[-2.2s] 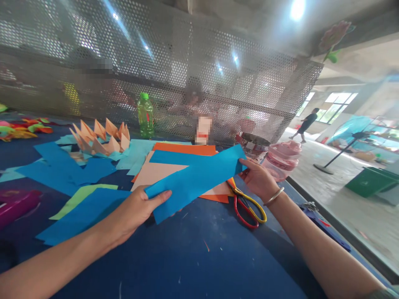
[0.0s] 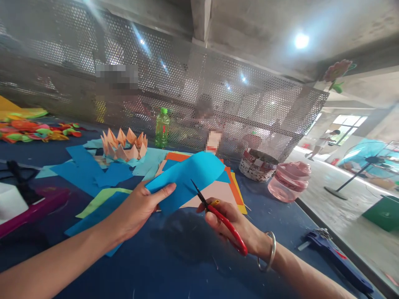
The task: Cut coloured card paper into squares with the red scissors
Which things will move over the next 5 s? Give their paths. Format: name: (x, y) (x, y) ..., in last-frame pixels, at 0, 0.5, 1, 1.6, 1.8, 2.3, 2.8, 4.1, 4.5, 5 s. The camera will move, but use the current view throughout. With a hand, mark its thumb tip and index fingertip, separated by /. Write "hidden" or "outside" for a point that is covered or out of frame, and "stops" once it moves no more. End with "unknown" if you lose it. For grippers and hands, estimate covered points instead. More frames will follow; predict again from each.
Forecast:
blue card strip: (188, 177) (185, 182) (186, 182) (187, 183) (187, 184) (186, 185) (188, 193) (190, 195) stops
left hand: (186, 187)/(175, 194) (187, 186)/(185, 185) (186, 188)/(184, 190) (186, 193)/(171, 200) (186, 193)/(182, 193) (186, 195)/(186, 190) (190, 197)/(193, 181) stops
right hand: (205, 214)/(204, 222) (204, 215)/(203, 223) (205, 217)/(203, 225) (202, 220)/(199, 222) (202, 224)/(200, 219) (204, 229)/(198, 220) (205, 224)/(201, 227) (202, 222)/(213, 229) (201, 223)/(209, 228) (202, 222)/(214, 231)

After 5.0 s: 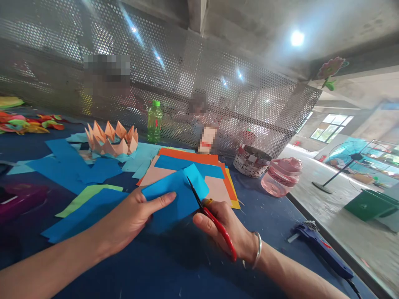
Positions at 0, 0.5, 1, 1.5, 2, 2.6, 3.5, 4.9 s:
red and yellow scissors: (211, 218) (220, 217) (211, 215) (211, 215) (212, 215) (214, 215) (248, 210) (248, 207)
blue card strip: (181, 194) (183, 195) (183, 197) (184, 198) (188, 197) (189, 197) (203, 188) (203, 188)
blue card template square: hidden hidden hidden hidden hidden hidden (173, 202) (195, 197)
blue card square: hidden hidden hidden hidden hidden hidden (172, 206) (104, 211)
left hand: (182, 195)/(188, 179) (182, 196)/(189, 183) (184, 197)/(193, 189) (182, 198)/(192, 188) (183, 199)/(191, 186) (188, 201)/(195, 191) (184, 193)/(186, 185) (120, 185)/(98, 191)
right hand: (194, 219)/(206, 227) (202, 213)/(219, 232) (193, 213)/(207, 222) (192, 212)/(207, 224) (193, 211)/(207, 223) (193, 214)/(210, 225) (240, 201)/(243, 197) (206, 197)/(215, 206)

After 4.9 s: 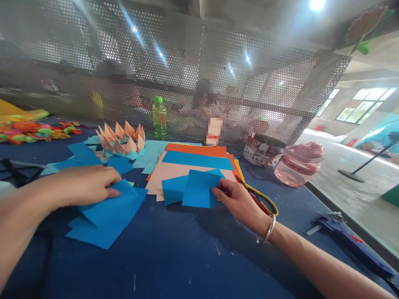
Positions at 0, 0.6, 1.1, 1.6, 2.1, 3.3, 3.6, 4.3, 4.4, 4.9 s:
blue card strip: (176, 189) (179, 188) (185, 184) (197, 175) (206, 175) (210, 192) (211, 193) (209, 198) (211, 199) (211, 216)
blue card template square: (201, 189) (199, 191) (201, 189) (200, 192) (198, 195) (190, 196) (189, 197) (191, 199) (192, 200) (186, 215)
left hand: (128, 181)/(109, 186) (178, 201)/(182, 174) (181, 193)/(174, 183) (184, 189)/(178, 185) (187, 183)/(189, 167) (183, 186)/(185, 177) (185, 187)/(187, 180) (194, 188)/(195, 183) (194, 187)/(198, 183) (201, 211)/(203, 190)
right hand: (212, 188)/(222, 198) (211, 191)/(221, 200) (214, 189)/(222, 198) (212, 192)/(221, 200) (212, 193)/(220, 202) (202, 195)/(209, 209) (202, 195)/(210, 210) (208, 185)/(209, 189) (209, 184)/(210, 189) (204, 194)/(205, 200)

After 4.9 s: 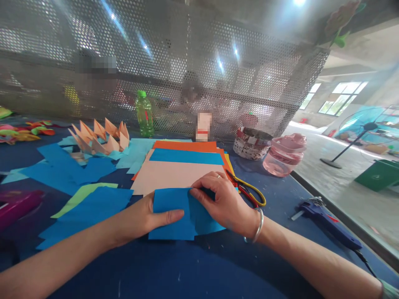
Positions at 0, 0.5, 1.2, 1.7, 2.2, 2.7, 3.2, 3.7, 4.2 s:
red and yellow scissors: (247, 190) (247, 190) (247, 190) (246, 191) (240, 179) (210, 194) (194, 210) (190, 212) (188, 212)
blue card strip: (197, 213) (195, 213) (198, 212) (185, 187) (173, 165) (153, 150) (160, 154) (155, 165) (158, 166)
blue card template square: (173, 214) (173, 213) (173, 210) (158, 194) (144, 177) (127, 168) (130, 176) (130, 184) (131, 185)
right hand: (192, 191)/(192, 196) (192, 192)/(191, 197) (192, 192)/(192, 196) (230, 166)/(228, 173) (241, 182)/(239, 174) (198, 205)/(201, 192) (176, 216)/(184, 208) (172, 215)/(186, 211) (171, 217)/(178, 208)

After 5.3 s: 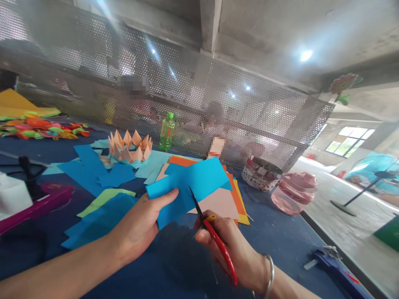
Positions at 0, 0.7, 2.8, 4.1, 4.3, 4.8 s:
red and yellow scissors: (213, 234) (212, 237) hidden (263, 222) stops
blue card strip: (190, 183) (194, 183) (196, 204) (222, 240) (220, 242) (217, 218)
blue card template square: (168, 198) (170, 198) (184, 216) (181, 213) (181, 212) (144, 197)
blue card square: hidden hidden hidden (182, 216) (182, 215) (145, 199)
left hand: (187, 190)/(190, 175) (187, 191)/(189, 182) (199, 208)/(203, 196) (196, 201)/(196, 205) (195, 202)/(195, 203) (155, 194)/(151, 193)

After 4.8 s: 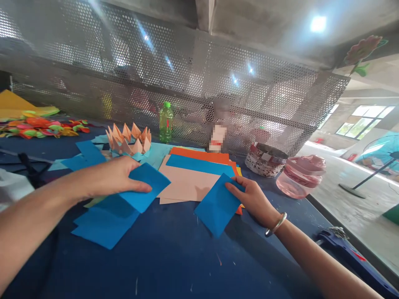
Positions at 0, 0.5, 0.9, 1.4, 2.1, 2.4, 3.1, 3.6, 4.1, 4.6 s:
blue card strip: (219, 204) (219, 206) (219, 207) (215, 196) (208, 209) (208, 210) (210, 194) (217, 186) (211, 193) (210, 193)
blue card template square: (145, 187) (127, 196) (131, 197) (153, 177) (186, 208) (186, 212) (190, 206) (197, 199) (188, 210) (187, 208)
blue card square: (145, 189) (127, 199) (127, 203) (127, 201) (128, 196) stops
left hand: (155, 184)/(151, 183) (143, 191)/(134, 179) (141, 200)/(129, 196) (165, 172)/(164, 180) (191, 203)/(180, 211) (200, 213)/(188, 218) (191, 200)/(191, 206) (202, 197)/(208, 200) (201, 194)/(203, 196) (199, 196)/(201, 210)
right hand: (226, 183)/(225, 188) (226, 183)/(226, 190) (227, 184)/(226, 190) (229, 179)/(228, 183) (220, 194)/(217, 198) (220, 195)/(217, 199) (200, 214)/(208, 218) (211, 199)/(207, 199) (206, 207)/(201, 211) (205, 206)/(197, 216)

